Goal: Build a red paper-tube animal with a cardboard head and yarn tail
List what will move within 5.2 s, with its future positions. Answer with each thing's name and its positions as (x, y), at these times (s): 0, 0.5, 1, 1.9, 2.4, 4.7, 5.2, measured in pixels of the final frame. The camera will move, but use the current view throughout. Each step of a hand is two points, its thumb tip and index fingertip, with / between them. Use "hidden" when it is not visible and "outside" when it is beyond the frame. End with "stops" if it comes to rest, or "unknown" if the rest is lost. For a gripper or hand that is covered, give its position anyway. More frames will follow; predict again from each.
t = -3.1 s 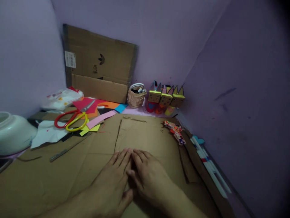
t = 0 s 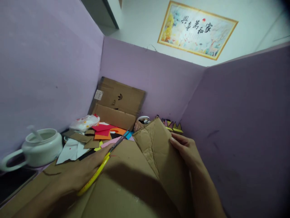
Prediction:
brown cardboard piece with black logos: (165, 162) (159, 161) (159, 161) (154, 166) (148, 170) (130, 169) (125, 172)
left hand: (105, 161)/(113, 144) (107, 162)/(117, 144) (109, 160)/(120, 150) (106, 161)/(118, 149) (107, 157)/(117, 142) unknown
right hand: (169, 139)/(166, 133) (164, 139)/(162, 132) (165, 139)/(163, 133) (158, 143)/(155, 136) (152, 145)/(148, 138) (138, 158)/(142, 162) (137, 159)/(139, 159)

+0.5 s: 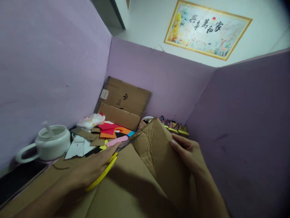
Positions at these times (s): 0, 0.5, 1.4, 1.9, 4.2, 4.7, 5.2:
brown cardboard piece with black logos: (164, 162) (164, 163) (159, 167) (154, 171) (135, 168) (131, 171) (132, 170)
scissors with red and yellow handles: (112, 159) (112, 159) (112, 159) (113, 157) hidden hidden (113, 166)
left hand: (113, 160)/(123, 143) (115, 158)/(126, 149) (112, 159)/(123, 148) (113, 155)/(123, 141) unknown
right hand: (170, 140)/(168, 133) (171, 141)/(169, 134) (164, 144)/(160, 137) (158, 146)/(154, 138) (144, 158)/(148, 162) (143, 159)/(145, 159) (141, 158)/(144, 161)

